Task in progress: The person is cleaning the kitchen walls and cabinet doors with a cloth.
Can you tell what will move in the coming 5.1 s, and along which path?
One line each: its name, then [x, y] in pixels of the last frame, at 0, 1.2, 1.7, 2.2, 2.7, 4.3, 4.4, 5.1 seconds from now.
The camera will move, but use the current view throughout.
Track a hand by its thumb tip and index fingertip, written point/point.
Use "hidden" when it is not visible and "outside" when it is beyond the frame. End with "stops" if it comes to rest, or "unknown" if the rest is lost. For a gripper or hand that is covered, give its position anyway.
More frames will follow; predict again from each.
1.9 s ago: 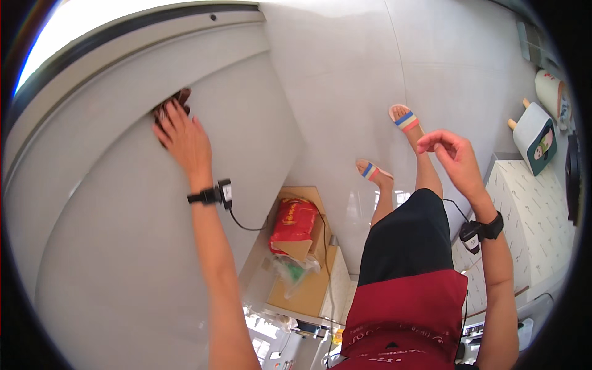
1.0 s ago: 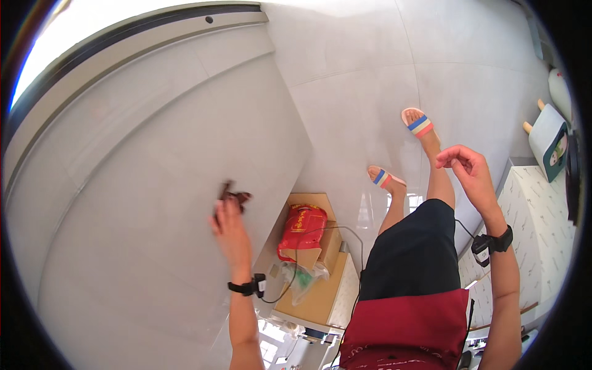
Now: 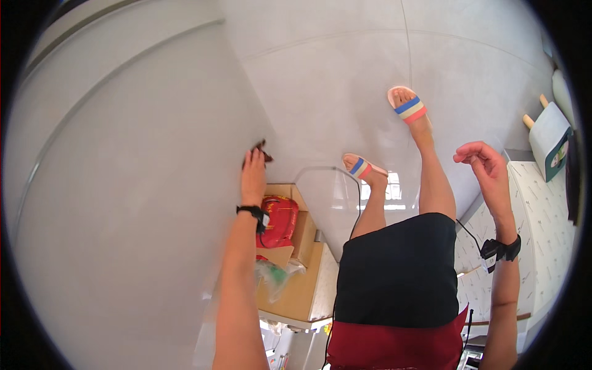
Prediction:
brown cleaning cloth: [258, 154] [232, 50] [268, 111] [265, 154] [232, 244] [213, 229] [195, 242] [140, 129]
left hand: [261, 167]/[260, 153] [242, 66]/[234, 52] [278, 132]/[271, 114] [267, 171]/[267, 157] [243, 259]/[239, 244] outside outside unknown
right hand: [471, 156]/[460, 153] [471, 146]/[463, 143] [477, 170]/[470, 167] [475, 189]/[468, 185] [491, 240]/[482, 232] [212, 237]/[213, 211] [197, 256]/[196, 229] [131, 140]/[138, 109]

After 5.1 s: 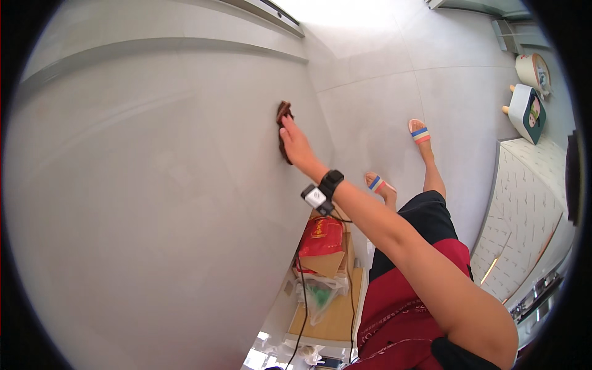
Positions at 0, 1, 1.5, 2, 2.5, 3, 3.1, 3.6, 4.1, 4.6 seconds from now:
brown cleaning cloth: [284, 128] [280, 117] [275, 140] [191, 88] [269, 90] [31, 251] [86, 352] [30, 255] hidden hidden
left hand: outside outside outside outside outside [276, 341]/[266, 344] [275, 349]/[267, 347] outside outside outside
right hand: [280, 131]/[281, 119] [280, 126]/[279, 111] [279, 145]/[278, 129] [206, 125]/[194, 99] [265, 83]/[267, 76] [89, 305]/[53, 276] outside/[107, 368] unknown

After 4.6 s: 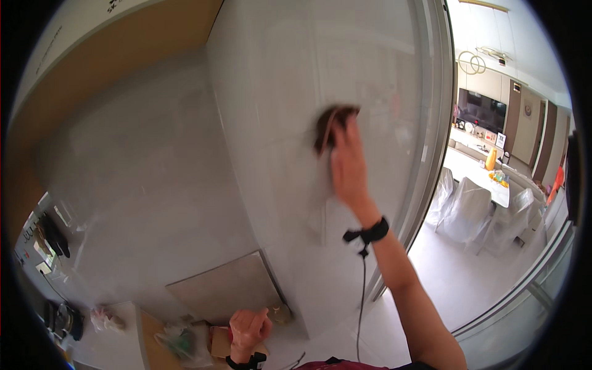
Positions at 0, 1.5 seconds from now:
brown cleaning cloth: [333, 127] [335, 187]
right hand: [334, 150]/[331, 125] [335, 204]/[337, 178]

